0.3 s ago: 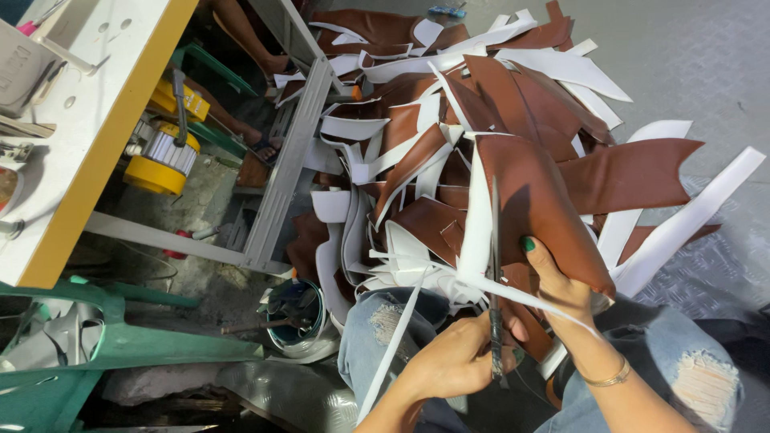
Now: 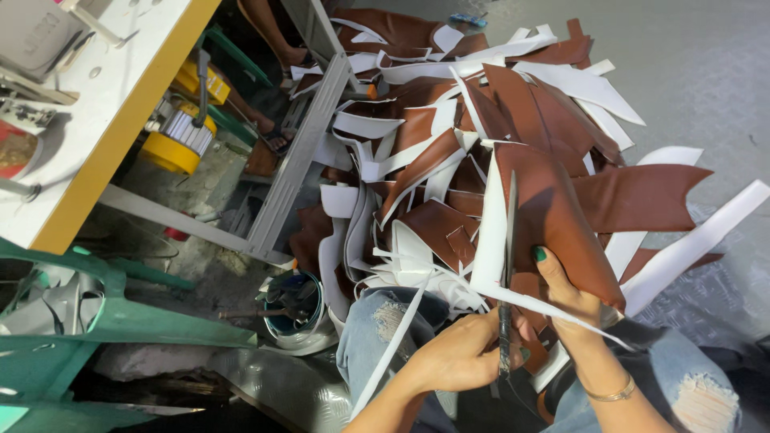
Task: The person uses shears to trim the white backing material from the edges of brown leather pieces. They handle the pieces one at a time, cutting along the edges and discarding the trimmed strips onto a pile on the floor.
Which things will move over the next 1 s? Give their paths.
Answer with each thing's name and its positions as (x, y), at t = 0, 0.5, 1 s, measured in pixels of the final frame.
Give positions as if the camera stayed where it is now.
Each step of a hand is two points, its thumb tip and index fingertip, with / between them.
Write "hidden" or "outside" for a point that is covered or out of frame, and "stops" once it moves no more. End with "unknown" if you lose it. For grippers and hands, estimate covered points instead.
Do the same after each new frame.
metal shears: (507, 289) (500, 286) (494, 276)
left hand: (515, 357)/(519, 339) (517, 348)/(528, 333) (516, 334)/(531, 331)

